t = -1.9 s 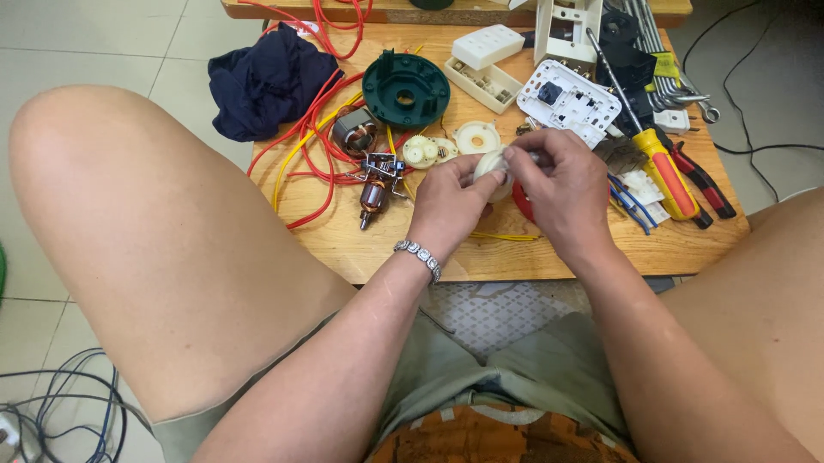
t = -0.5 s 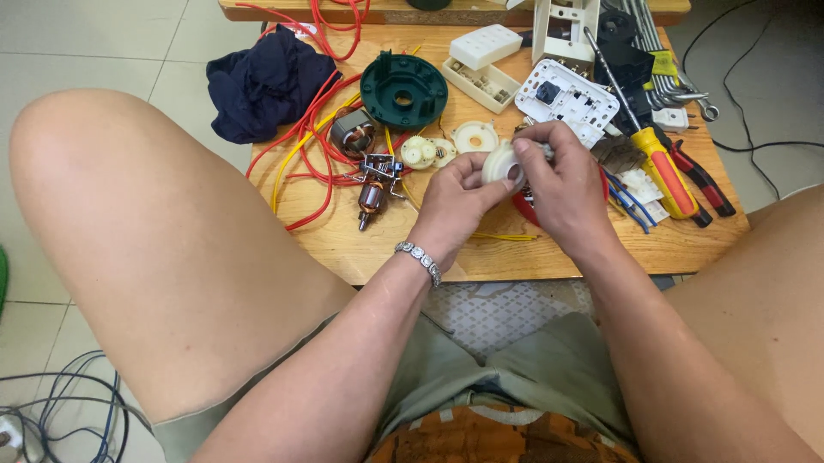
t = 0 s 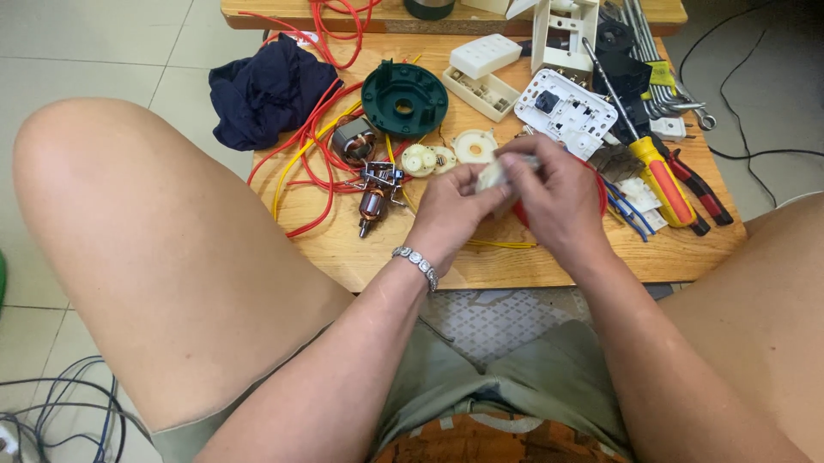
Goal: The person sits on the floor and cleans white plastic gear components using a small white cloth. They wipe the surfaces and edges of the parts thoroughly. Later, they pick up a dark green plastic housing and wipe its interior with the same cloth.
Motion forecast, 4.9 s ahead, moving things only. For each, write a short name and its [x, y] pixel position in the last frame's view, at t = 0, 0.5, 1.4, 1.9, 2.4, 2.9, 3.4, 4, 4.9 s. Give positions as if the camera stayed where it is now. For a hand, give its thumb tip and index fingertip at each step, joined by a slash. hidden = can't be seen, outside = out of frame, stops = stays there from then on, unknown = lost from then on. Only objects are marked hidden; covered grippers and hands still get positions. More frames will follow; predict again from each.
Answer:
white plastic gear housing ring: [493, 177] [494, 177] [496, 171] [488, 170] [492, 169] [490, 165] [501, 185] [499, 172] [479, 153]
small white cloth: [520, 161] [522, 159] [513, 151] [510, 154] [513, 151] [531, 152] [525, 154] [563, 129] [524, 157]
left hand: [512, 191]/[501, 176] [512, 193]/[504, 174] [513, 182]/[501, 170] [512, 181]/[498, 167] [513, 180]/[498, 166] [514, 172]/[500, 165] [507, 167]/[501, 169] [494, 157]/[489, 161] [466, 144]/[466, 139]
right hand: [508, 161]/[501, 152] [508, 156]/[500, 152] [518, 146]/[509, 147] [512, 149]/[504, 151] [520, 143]/[505, 149] [514, 145]/[505, 142] [517, 153]/[513, 143] [581, 119]/[560, 126] [499, 156]/[508, 148]

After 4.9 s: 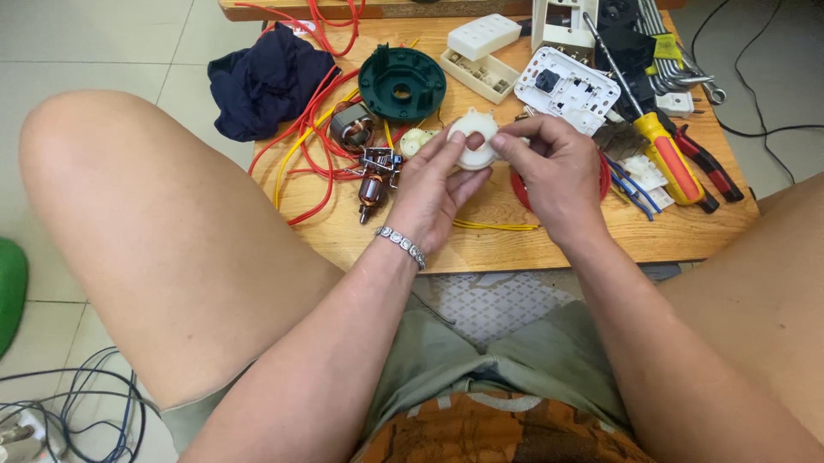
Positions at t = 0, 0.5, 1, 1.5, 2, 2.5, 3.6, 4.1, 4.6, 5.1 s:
white plastic gear housing ring: [474, 140] [485, 142] [441, 104] [308, 95] [318, 115] stops
small white cloth: [518, 141] [528, 136] [518, 149] [514, 149] [529, 140] [516, 140] [502, 136] [520, 138] [529, 136] [525, 124]
dark green plastic housing: [402, 85] [402, 85] [402, 85] [402, 85] [416, 76] [417, 76] [480, 175] [498, 192] [485, 179] [483, 170]
left hand: [460, 130]/[461, 126] [468, 134]/[472, 133] [436, 93]/[424, 87] [317, 108]/[311, 89] [431, 111]/[421, 72] [434, 90]/[429, 82] [451, 119]/[461, 140] [457, 114]/[473, 149] [417, 106]/[475, 147] [417, 99]/[466, 128]
right hand: [493, 142]/[501, 134] [500, 142]/[514, 132] [495, 152]/[506, 142] [494, 151]/[507, 144] [505, 143]/[512, 135] [518, 143]/[516, 131] [501, 141]/[509, 126] [527, 134]/[525, 129] [533, 132]/[527, 129] [524, 128]/[518, 110]

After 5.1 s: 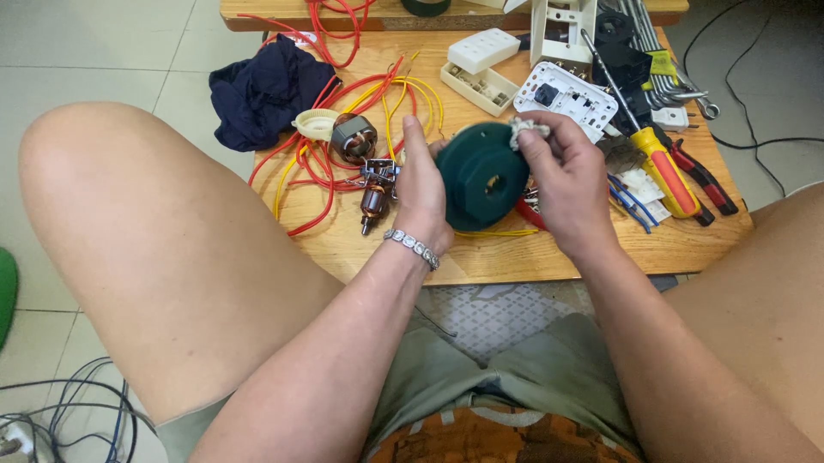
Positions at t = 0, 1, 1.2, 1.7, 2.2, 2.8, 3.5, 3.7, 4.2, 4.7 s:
small white cloth: [524, 131] [496, 141] [499, 137] [500, 138] [469, 162] [489, 152] [473, 142] [487, 136] [497, 136] [530, 122]
dark green plastic housing: [482, 176] [481, 182] [484, 179] [486, 180] [472, 183] [477, 176] [479, 152] [479, 162] [489, 159] [505, 158]
left hand: [417, 106]/[465, 135] [441, 124]/[467, 166] [443, 119]/[467, 167] [440, 113]/[472, 157] [431, 108]/[468, 152] [429, 107]/[469, 158] [467, 112]/[480, 139] [479, 110]/[491, 146] [482, 109]/[489, 153] [492, 112]/[494, 161]
right hand: [523, 135]/[517, 117] [501, 144]/[503, 136] [505, 147]/[507, 132] [510, 148]/[510, 129] [477, 162]/[469, 152] [499, 154]/[493, 143] [472, 170]/[466, 160] [483, 162]/[478, 149] [497, 146]/[493, 133] [538, 124]/[538, 113]

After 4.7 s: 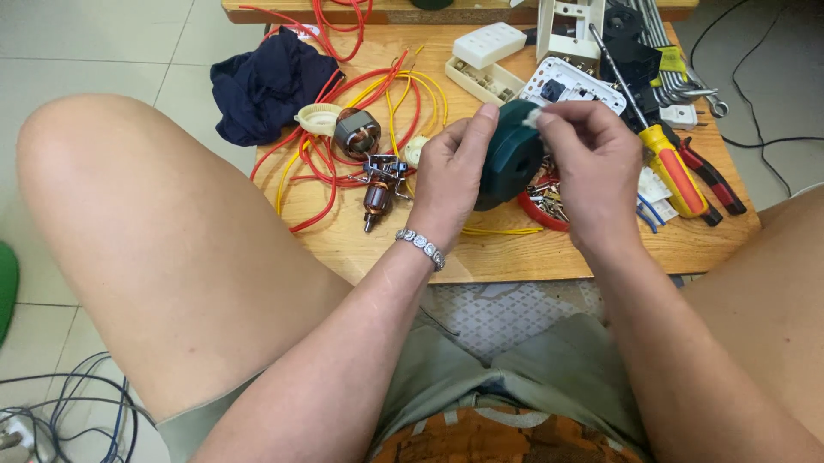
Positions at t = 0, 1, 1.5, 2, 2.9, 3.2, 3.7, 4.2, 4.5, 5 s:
small white cloth: [534, 120] [525, 125] [513, 131] [527, 127] [515, 122] [521, 124] [526, 123] [526, 126] [484, 136] [513, 133]
dark green plastic housing: [510, 156] [496, 170] [491, 170] [490, 163] [498, 164] [496, 162] [500, 166] [498, 167] [493, 190] [503, 172]
left hand: [496, 109]/[497, 159] [448, 107]/[484, 156] [436, 100]/[476, 161] [419, 101]/[470, 150] [465, 110]/[474, 161] [460, 110]/[464, 165] [471, 114]/[482, 156] [468, 110]/[484, 153] [470, 120]/[488, 162] [471, 113]/[481, 170]
right hand: [542, 122]/[542, 110] [532, 127]/[522, 115] [523, 132]/[514, 121] [536, 121]/[525, 111] [525, 124]/[522, 109] [536, 132]/[529, 122] [538, 131]/[538, 119] [537, 134]/[537, 121] [493, 144]/[488, 125] [518, 135]/[526, 125]

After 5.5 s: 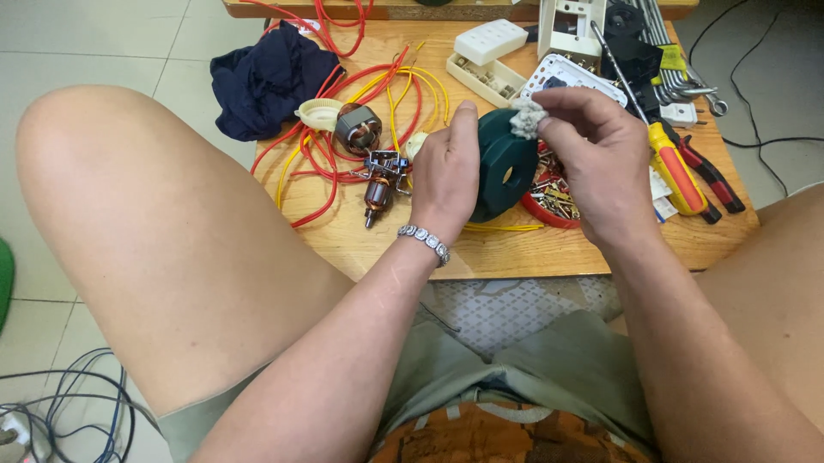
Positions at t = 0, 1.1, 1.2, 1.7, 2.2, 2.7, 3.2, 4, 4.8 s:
small white cloth: [527, 120] [521, 123] [498, 127] [493, 132] [522, 135] [530, 132] [537, 123] [532, 116] [548, 114]
dark green plastic housing: [503, 165] [505, 166] [500, 185] [499, 193] [506, 182] [513, 173] [516, 174] [511, 165] [508, 161]
left hand: [464, 105]/[471, 171] [473, 108]/[486, 161] [480, 115]/[491, 163] [473, 111]/[491, 156] [475, 111]/[477, 175] [480, 110]/[481, 174] [484, 110]/[488, 179] [481, 108]/[490, 169] [474, 104]/[479, 162]
right hand: [547, 127]/[538, 99] [523, 123]/[527, 112] [491, 137]/[499, 120] [483, 141]/[490, 124] [527, 118]/[523, 118] [534, 110]/[530, 101] [547, 101]/[543, 106] [527, 116]/[530, 94] [551, 116]/[543, 103]

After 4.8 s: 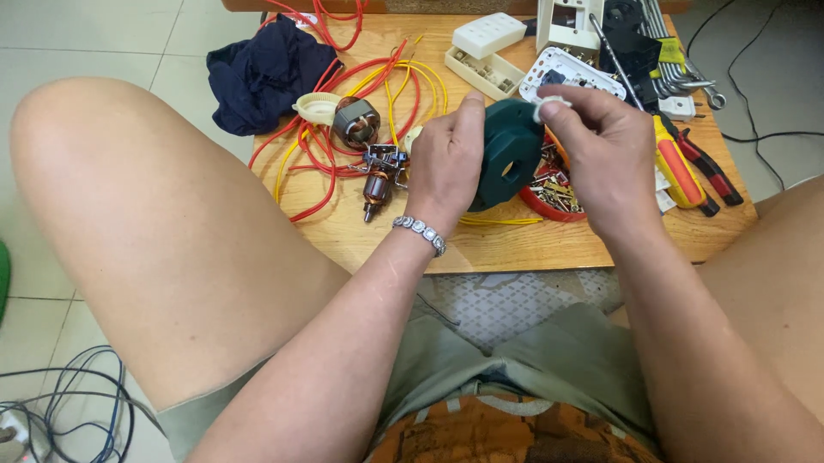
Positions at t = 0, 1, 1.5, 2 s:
small white cloth: [547, 107] [545, 103] [534, 108] [511, 111]
dark green plastic housing: [507, 154] [511, 153] [517, 177] [503, 155]
left hand: [472, 96]/[478, 156] [477, 93]/[490, 155] [521, 117]/[520, 154] [476, 105]/[506, 115]
right hand: [551, 109]/[542, 96] [556, 99]/[538, 98] [528, 112]/[519, 95] [512, 118]/[520, 103]

